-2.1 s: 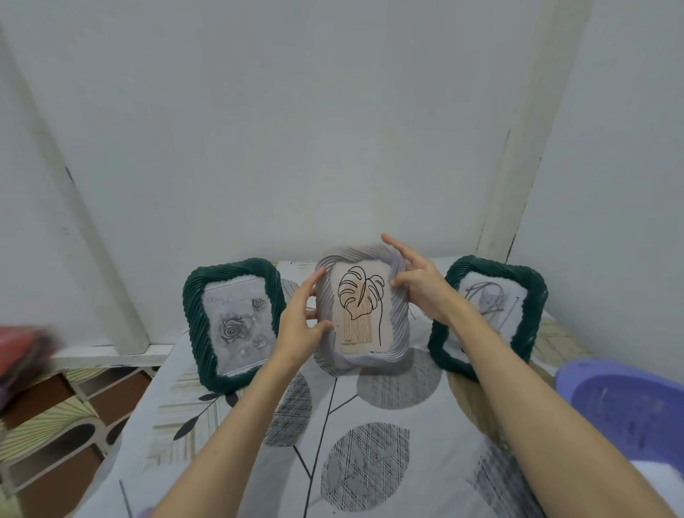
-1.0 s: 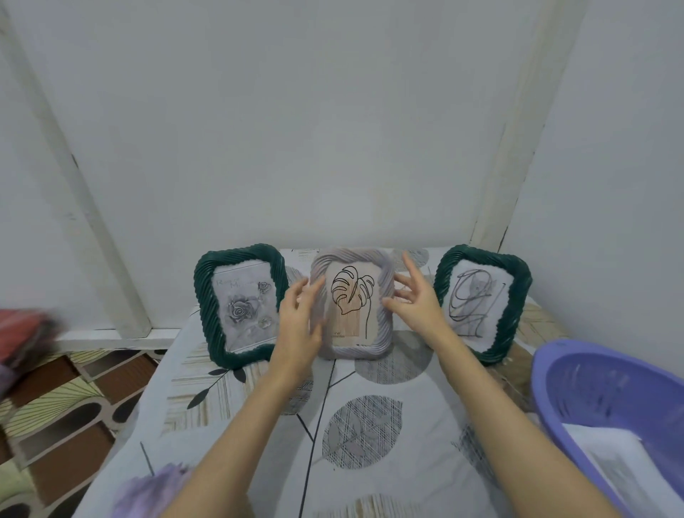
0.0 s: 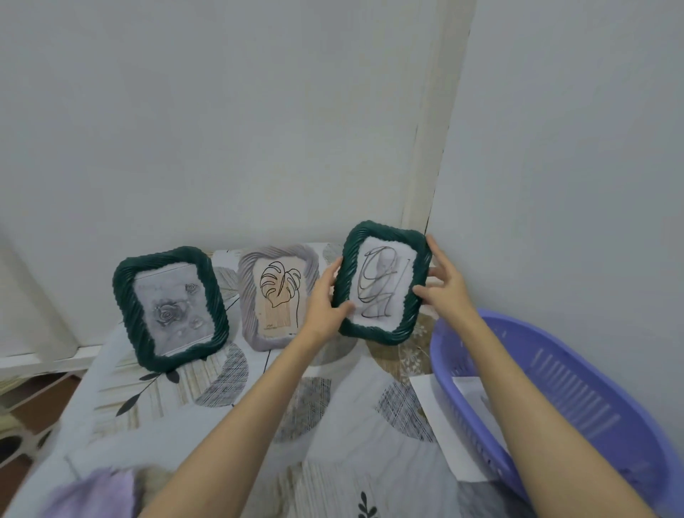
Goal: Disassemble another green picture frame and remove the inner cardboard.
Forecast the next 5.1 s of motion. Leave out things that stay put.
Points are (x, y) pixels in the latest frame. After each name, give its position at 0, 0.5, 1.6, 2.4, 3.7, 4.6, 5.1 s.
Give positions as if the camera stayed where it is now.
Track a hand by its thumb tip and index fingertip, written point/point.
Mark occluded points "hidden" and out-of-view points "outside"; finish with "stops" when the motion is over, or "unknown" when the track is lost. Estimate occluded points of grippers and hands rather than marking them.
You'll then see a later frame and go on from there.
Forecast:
green picture frame: (381, 282) (337, 395) outside outside stops
paper with abstract line drawing: (381, 283) (339, 382) hidden hidden hidden hidden hidden
left hand: (351, 304)/(343, 256) (334, 360)/(324, 314) outside/(238, 445) outside/(241, 465) outside/(248, 508) outside outside
right hand: (417, 287)/(428, 232) (361, 369)/(389, 294) outside/(302, 440) outside/(309, 446) outside/(304, 495) outside outside

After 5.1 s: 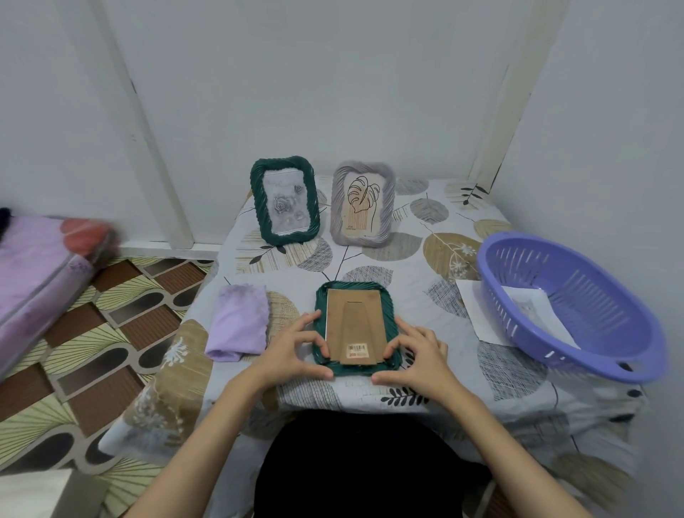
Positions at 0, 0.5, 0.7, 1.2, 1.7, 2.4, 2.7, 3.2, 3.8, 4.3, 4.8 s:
brown cardboard frame backing: (355, 326) (355, 326) (355, 326) (355, 326) (355, 326) (346, 318) (347, 318) (369, 301) (427, 320) (420, 325) (420, 325)
left hand: (334, 380)/(328, 360) (335, 381)/(330, 363) (337, 382)/(333, 366) (334, 381)/(331, 363) (329, 341)/(327, 307) (316, 318)/(319, 297) (315, 318)/(325, 303) (316, 319)/(326, 305) (314, 318)/(324, 305) (308, 319)/(315, 303) (339, 332)/(320, 301)
right hand: (370, 382)/(386, 363) (369, 383)/(385, 366) (369, 382)/(385, 367) (372, 382)/(384, 365) (367, 349)/(381, 328) (335, 330)/(372, 319) (339, 329)/(370, 321) (365, 309)/(393, 300) (414, 333)/(442, 326) (380, 325)/(402, 302) (349, 344)/(359, 317)

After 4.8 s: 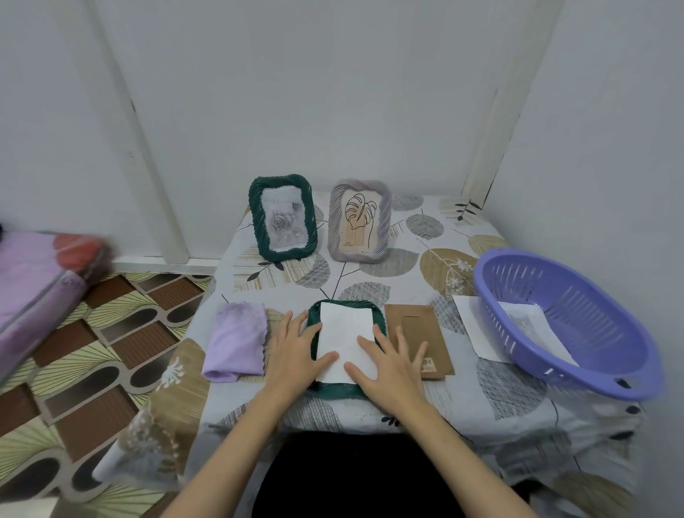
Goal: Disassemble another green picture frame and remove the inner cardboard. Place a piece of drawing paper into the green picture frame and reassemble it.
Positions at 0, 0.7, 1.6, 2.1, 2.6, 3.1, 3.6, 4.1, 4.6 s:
paper with abstract line drawing: (346, 342) (382, 306) (480, 327) (477, 332) stops
paper with gray pencil sketch: (534, 331) (534, 331) (534, 331) (534, 331) (538, 327) (558, 301) (479, 260) (371, 291) (345, 332)
left hand: (338, 350)/(318, 319) (368, 313)/(366, 281) (479, 332)/(465, 313) (501, 300)/(493, 277) (501, 303)/(493, 275) (499, 301)/(490, 277) (439, 239)/(473, 235) (352, 298)/(340, 255) (327, 357)/(327, 324)
right hand: (348, 363)/(358, 334) (492, 329)/(487, 301) (515, 319)/(504, 289) (534, 312)/(528, 296) (546, 354)/(565, 316) (578, 309)/(570, 279) (461, 280)/(463, 258) (380, 307)/(374, 280) (363, 350)/(359, 318)

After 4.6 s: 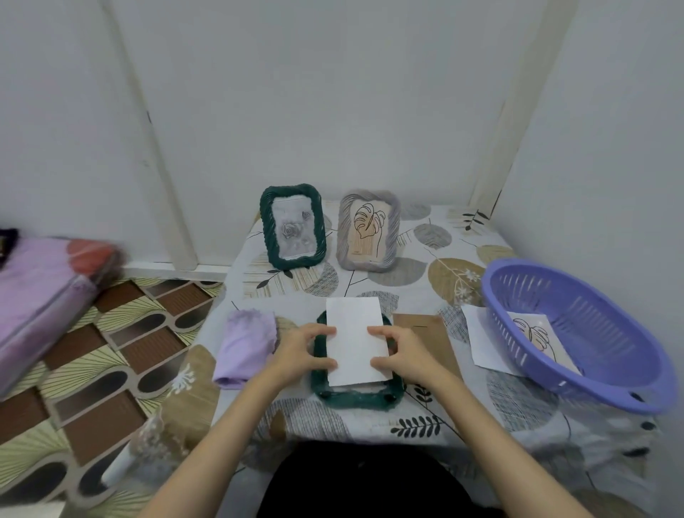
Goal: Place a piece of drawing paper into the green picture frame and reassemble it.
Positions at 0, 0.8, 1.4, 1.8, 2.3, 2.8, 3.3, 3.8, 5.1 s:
brown cardboard frame backing: (427, 345) (427, 345) (427, 345) (427, 345) (427, 345) (427, 345) (430, 341) (370, 358) (358, 358)
paper with gray pencil sketch: (356, 341) (355, 352) stops
left hand: (336, 366)/(336, 332) (334, 380)/(333, 340) (335, 380)/(337, 340) (333, 384)/(337, 341) (335, 380)/(338, 342) stops
right hand: (372, 360)/(368, 327) (370, 378)/(367, 344) (373, 382)/(370, 358) (371, 371)/(369, 334) (368, 368)/(372, 335) (393, 340)/(410, 314) (418, 337)/(442, 329) (362, 352)/(368, 325) (347, 351)/(359, 328)

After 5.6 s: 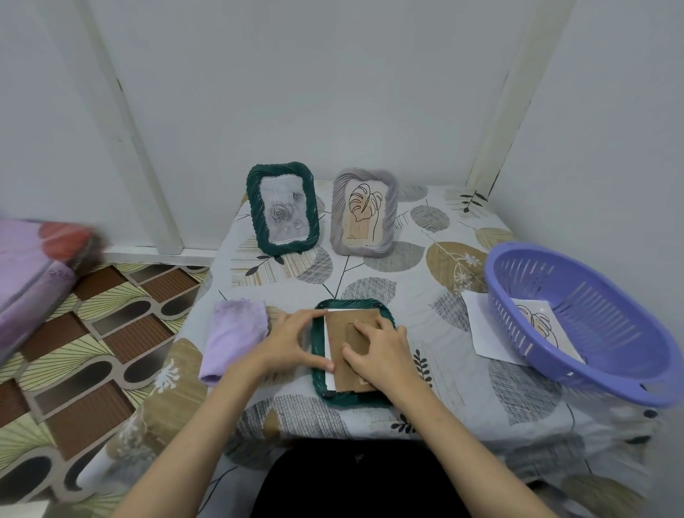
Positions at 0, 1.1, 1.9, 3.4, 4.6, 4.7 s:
left hand: (339, 366)/(331, 310) (333, 373)/(330, 321) (336, 376)/(334, 321) (357, 374)/(348, 319) stops
right hand: (343, 343)/(356, 317) (340, 340)/(354, 314) (387, 373)/(365, 330) (392, 377)/(387, 353) (391, 332)/(388, 312) (378, 321)/(379, 301)

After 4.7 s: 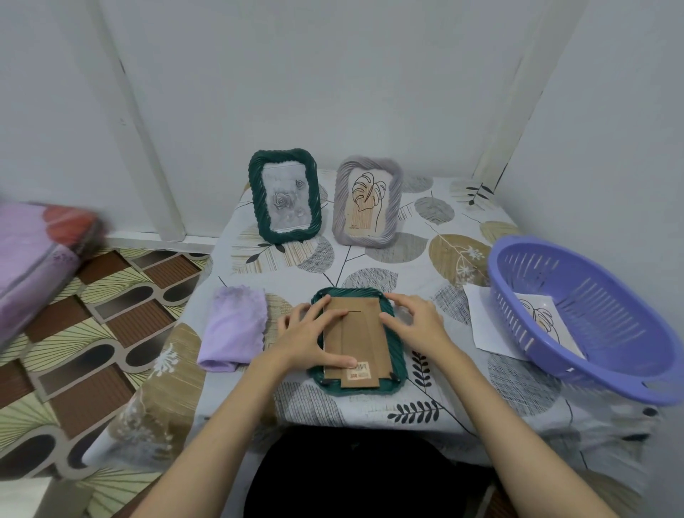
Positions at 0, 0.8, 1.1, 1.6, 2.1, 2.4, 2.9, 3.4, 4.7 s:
left hand: (355, 363)/(348, 309) (354, 364)/(349, 310) (356, 366)/(348, 310) (333, 306)/(326, 287) (338, 315)/(331, 292) (337, 315)/(329, 293) (325, 363)/(328, 331) (336, 385)/(331, 332) (336, 375)/(327, 317)
right hand: (378, 312)/(380, 292) (369, 316)/(374, 293) (354, 331)/(358, 305) (357, 335)/(357, 306) (357, 335)/(358, 306) (356, 335)/(358, 306) (338, 369)/(350, 330) (340, 367)/(351, 329) (349, 364)/(364, 317)

